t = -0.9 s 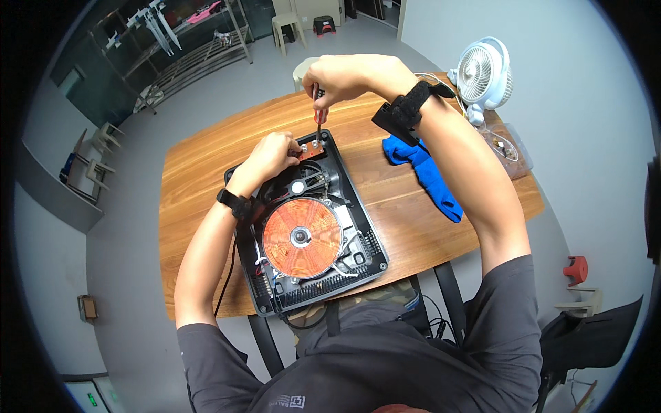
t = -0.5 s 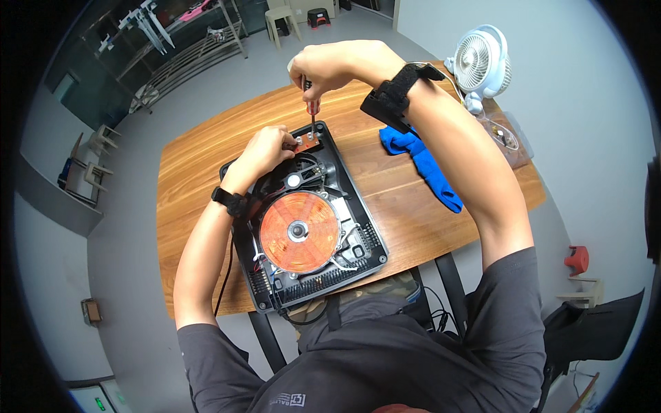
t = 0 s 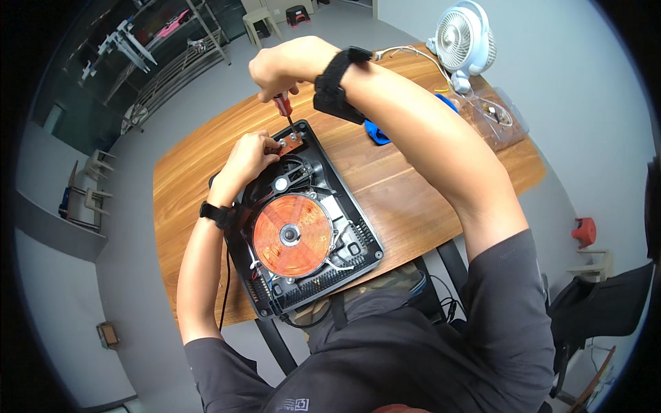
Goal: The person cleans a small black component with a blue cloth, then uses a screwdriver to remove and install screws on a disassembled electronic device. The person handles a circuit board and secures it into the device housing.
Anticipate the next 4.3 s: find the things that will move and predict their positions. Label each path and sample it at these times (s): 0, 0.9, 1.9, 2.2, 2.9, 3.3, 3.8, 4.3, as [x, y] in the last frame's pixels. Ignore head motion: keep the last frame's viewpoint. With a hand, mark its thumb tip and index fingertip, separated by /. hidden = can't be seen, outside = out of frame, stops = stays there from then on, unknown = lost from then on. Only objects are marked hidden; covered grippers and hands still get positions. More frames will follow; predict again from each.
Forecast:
right hand: [270, 99]/[281, 92] [255, 85]/[256, 83] [264, 91]/[264, 89] [273, 84]/[275, 82] [273, 88]/[275, 91] [279, 92]/[282, 98] stops

